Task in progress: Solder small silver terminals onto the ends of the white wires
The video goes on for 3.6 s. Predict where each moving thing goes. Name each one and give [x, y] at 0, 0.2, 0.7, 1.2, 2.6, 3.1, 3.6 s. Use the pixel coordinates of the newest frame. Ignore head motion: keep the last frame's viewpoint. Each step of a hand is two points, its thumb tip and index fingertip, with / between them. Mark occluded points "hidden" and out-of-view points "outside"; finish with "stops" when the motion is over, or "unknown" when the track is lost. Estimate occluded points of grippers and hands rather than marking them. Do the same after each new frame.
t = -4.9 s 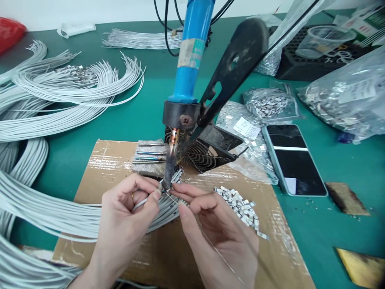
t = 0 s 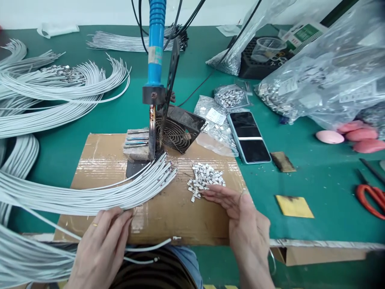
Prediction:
red-handled scissors: [371, 195] [371, 195] [371, 195] [371, 195] [371, 195] outside [254, 240]
thin solder wire: [242, 194] [246, 203] [235, 227] [240, 232] [227, 233] hidden hidden
white wire: [135, 250] [135, 250] [135, 250] [135, 250] [141, 249] [124, 237] [120, 240]
white wire: hidden hidden [123, 214] [133, 232] [94, 230] stops
left hand: [124, 221]/[133, 210] [119, 217]/[128, 208] [114, 218]/[116, 216] [157, 219]/[158, 233] [162, 240]/[161, 245] [162, 216]/[163, 227] [155, 214]/[153, 229]
right hand: [244, 190]/[211, 189] [237, 190]/[209, 194] [203, 197]/[199, 193] [198, 199]/[200, 202] [198, 199]/[187, 195] outside [223, 212]/[225, 214]

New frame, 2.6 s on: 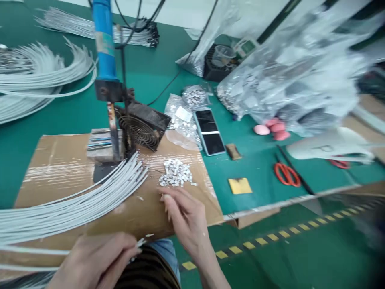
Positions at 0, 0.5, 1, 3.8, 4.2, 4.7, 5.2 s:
red-handled scissors: [285, 171] [294, 176] [208, 224] hidden [142, 286] [133, 265] [146, 259]
thin solder wire: [192, 221] hidden hidden hidden [180, 258] [182, 255] [185, 252]
white wire: [114, 255] [94, 249] [88, 254] [106, 258] [114, 258] [101, 252] [100, 249]
left hand: [134, 242]/[134, 247] [133, 218]/[136, 228] [123, 218]/[124, 234] [129, 243]/[120, 263] [131, 248]/[137, 259] [123, 220]/[124, 238] [118, 220]/[125, 233]
right hand: [168, 195]/[159, 192] [311, 157]/[300, 178] [190, 202]/[191, 203] unknown

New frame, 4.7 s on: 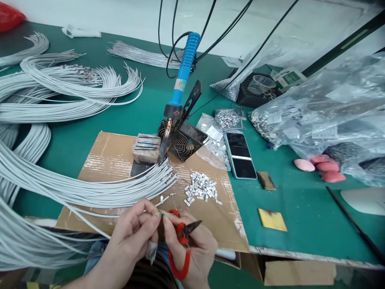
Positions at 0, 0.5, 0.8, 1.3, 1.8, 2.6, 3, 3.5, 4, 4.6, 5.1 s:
red-handled scissors: [182, 237] [186, 244] [177, 246] [178, 249] [187, 231] [179, 247] [179, 249] [246, 231] [171, 240] [171, 243] [263, 241]
thin solder wire: [208, 258] [210, 257] [198, 256] [198, 259] [207, 248] [200, 263] [197, 265] [192, 259] [187, 253] stops
white wire: [132, 233] [134, 227] [134, 230] [132, 232] [131, 232] [130, 236] [129, 240] [126, 253] [123, 226] [123, 233] [112, 233]
left hand: [162, 209]/[156, 225] [159, 207]/[157, 222] [158, 211]/[157, 224] [161, 218]/[158, 228] [161, 214]/[157, 228] [160, 218]/[154, 235] [160, 224]/[155, 242] [162, 230]/[153, 249] [150, 208]/[147, 222] [150, 216]/[147, 231] [141, 217]/[142, 234]
right hand: [163, 217]/[156, 221] [164, 227]/[187, 241] [160, 232]/[182, 246] [165, 234]/[186, 250] [172, 217]/[194, 239] [172, 237]/[191, 247] [172, 239]/[190, 250] [200, 210]/[222, 244] [166, 223]/[181, 245] [165, 228]/[181, 248] [222, 206]/[231, 238]

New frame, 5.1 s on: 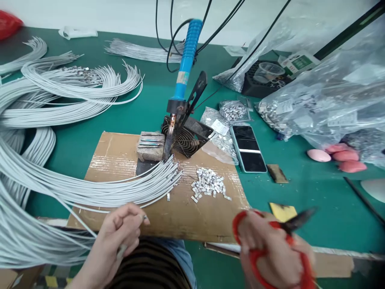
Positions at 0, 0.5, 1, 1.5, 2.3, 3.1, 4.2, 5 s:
red-handled scissors: [277, 237] [178, 237] [176, 238] [175, 240] stops
thin solder wire: [199, 253] [199, 251] [194, 252] [192, 257] [191, 256] [187, 260] stops
white wire: [120, 235] [128, 233] [129, 233] [131, 236] [129, 234] [131, 236] [129, 237] [130, 239]
left hand: [149, 218]/[150, 235] [150, 212]/[153, 224] [155, 213]/[154, 226] [157, 215]/[155, 226] [153, 212]/[151, 224] [155, 215]/[154, 227] [155, 214]/[151, 230] [157, 216]/[153, 230]
right hand: [231, 202]/[242, 235] [173, 224]/[189, 242] [173, 225]/[187, 245] [170, 224]/[180, 250] [171, 226]/[186, 244] [171, 224]/[181, 250] [171, 224]/[182, 248] [169, 221]/[176, 251]

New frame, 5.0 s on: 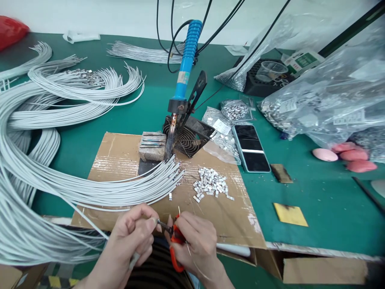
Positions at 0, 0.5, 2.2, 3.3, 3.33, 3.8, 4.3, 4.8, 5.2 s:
red-handled scissors: [176, 238] [195, 238] [328, 199] stops
thin solder wire: [191, 255] hidden hidden [195, 229] [195, 228] [200, 224] [212, 221] [218, 207] [211, 205]
white wire: [134, 234] [132, 232] [137, 215] [145, 215] [146, 215] [135, 206] [145, 204] [149, 201] [150, 200]
small silver terminal: [170, 196] [170, 196] [170, 196] [170, 196] [170, 196] [170, 197] [181, 197] [184, 191] [173, 194]
left hand: [159, 212]/[156, 226] [155, 210]/[153, 223] [156, 195]/[150, 208] [169, 196]/[161, 210] [168, 196]/[161, 209] [157, 185]/[150, 197] [167, 194]/[161, 199] [167, 194]/[164, 198] [168, 193]/[165, 199]
right hand: [171, 218]/[179, 248] [186, 213]/[199, 239] [300, 195]/[286, 202] [167, 203]/[161, 207] [167, 204]/[161, 207] [175, 196]/[172, 195] [182, 195]/[180, 195] [186, 187]/[187, 192] [176, 188]/[176, 193]

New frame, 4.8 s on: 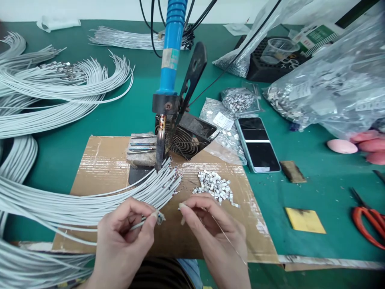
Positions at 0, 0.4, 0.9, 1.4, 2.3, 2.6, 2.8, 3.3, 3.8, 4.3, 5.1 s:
thin solder wire: [223, 233] [213, 233] [209, 234] [210, 234] [192, 214] [197, 220] [197, 216] [198, 210] [199, 207] stops
white wire: [135, 226] [136, 226] [137, 226] [138, 226] [137, 205] [136, 199] [136, 194] [137, 189] [136, 184] stops
small silver terminal: [180, 206] [167, 213] [162, 218] [164, 219] [159, 196] [159, 189] [160, 184] [159, 177] [159, 173] stops
left hand: [159, 214]/[155, 221] [159, 214]/[155, 223] [159, 213]/[156, 228] [159, 217]/[159, 228] [152, 199]/[152, 204] [151, 189]/[152, 196] [152, 183]/[153, 191] [152, 178]/[154, 186] [153, 173]/[154, 179] stops
right hand: [181, 204]/[183, 211] [169, 208]/[169, 214] [164, 213]/[163, 220] [163, 216]/[164, 220] [191, 198]/[185, 209] [178, 191]/[181, 210] [173, 191]/[176, 205] [172, 184]/[178, 199] [171, 181]/[177, 194] stops

